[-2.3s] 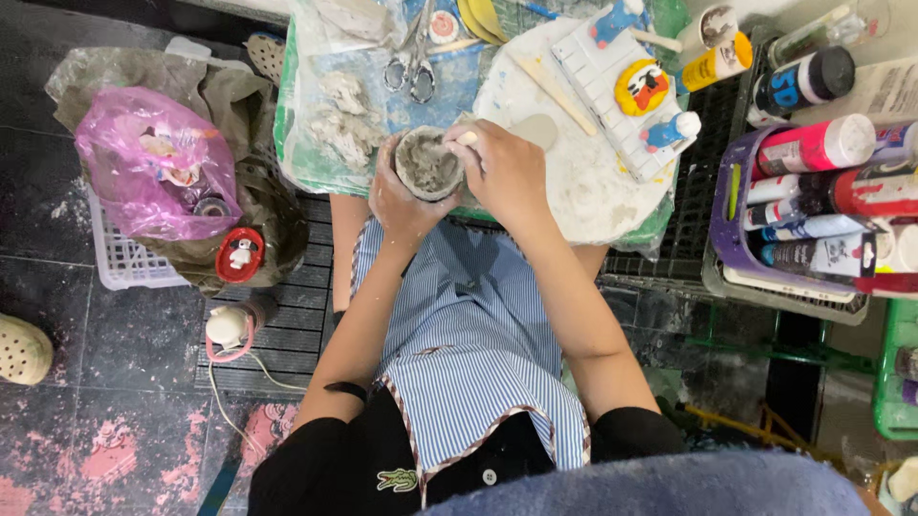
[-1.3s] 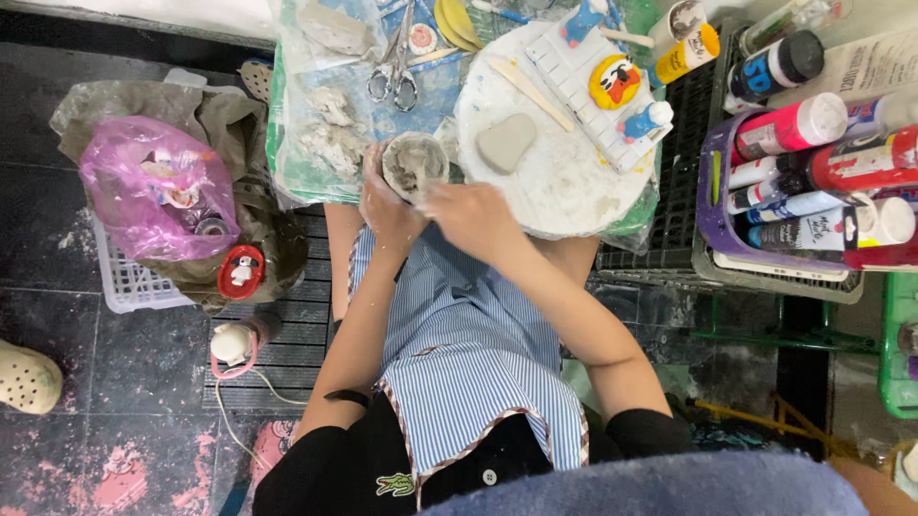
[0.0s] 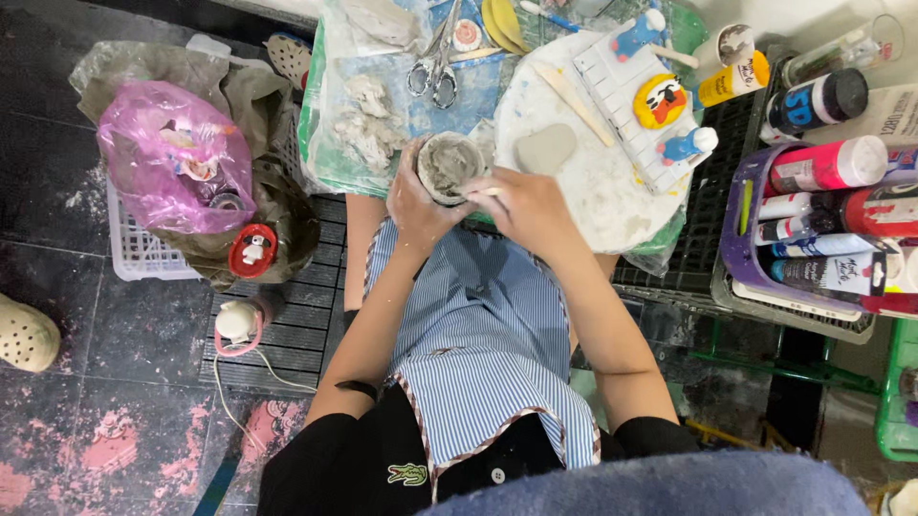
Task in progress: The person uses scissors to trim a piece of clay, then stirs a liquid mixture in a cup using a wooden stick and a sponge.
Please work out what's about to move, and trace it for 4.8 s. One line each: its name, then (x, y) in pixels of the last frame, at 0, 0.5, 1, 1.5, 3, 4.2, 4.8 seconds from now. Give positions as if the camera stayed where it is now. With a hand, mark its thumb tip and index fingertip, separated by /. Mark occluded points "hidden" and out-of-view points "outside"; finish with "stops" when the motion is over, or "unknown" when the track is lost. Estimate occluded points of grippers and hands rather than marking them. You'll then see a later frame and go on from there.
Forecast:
wooden stirring stick: (478, 191) (477, 178) (496, 151) (472, 172) (480, 165) (466, 140) (470, 137)
right hand: (475, 197)/(473, 191) (475, 181)/(474, 175) (494, 149)/(496, 146) (469, 176)/(465, 169) (480, 162)/(481, 159) (483, 105)/(466, 131) (484, 105)/(469, 129)

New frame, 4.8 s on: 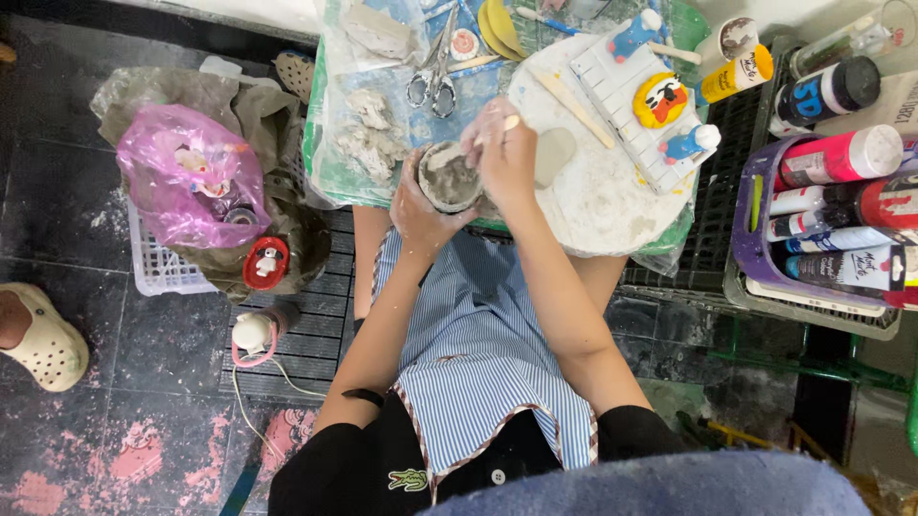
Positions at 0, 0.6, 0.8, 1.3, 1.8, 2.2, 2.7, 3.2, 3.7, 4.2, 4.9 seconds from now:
wooden stirring stick: (470, 142) (477, 149) (471, 155) (486, 147) (494, 168) (500, 171) (500, 171) (500, 171) (500, 171) (500, 171) (476, 153)
small cup of grey clay slip: (449, 176) (449, 176) (449, 175) (450, 175) (449, 171) (455, 166) (455, 166) (455, 166) (455, 166) (455, 166) (444, 156)
left hand: (484, 204)/(412, 152) (482, 203)/(409, 151) (481, 201)/(409, 149) (482, 201)/(411, 148) (481, 193)/(410, 145) (475, 211)/(415, 146) (454, 231)/(448, 208) (435, 263)/(430, 240) (350, 219)/(348, 205) (407, 245)/(391, 214) (468, 189)/(409, 121)
right hand: (483, 110)/(469, 134) (486, 133)/(475, 145) (475, 143)/(465, 156) (495, 126)/(481, 151) (492, 150)/(481, 177) (543, 238)/(558, 226) (541, 277)/(544, 268) (561, 283)/(568, 259) (640, 281)/(649, 277) (571, 284)/(585, 271) (510, 133)/(494, 143)

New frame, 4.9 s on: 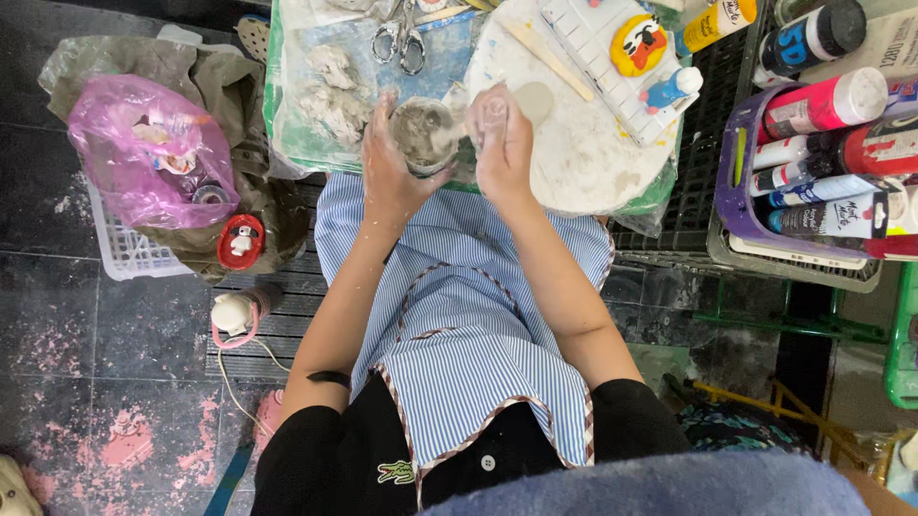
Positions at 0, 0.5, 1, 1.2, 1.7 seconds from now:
wooden stirring stick: (458, 130) (437, 119) (430, 108) (420, 116) (436, 127)
left hand: (451, 170)/(381, 98) (452, 161)/(355, 104) (452, 168)/(373, 110) (452, 169)/(366, 109) (446, 170)/(384, 112)
right hand: (493, 107)/(476, 119) (453, 92)/(444, 115) (453, 82)/(445, 97) (432, 78)/(424, 95) (458, 81)/(448, 103)

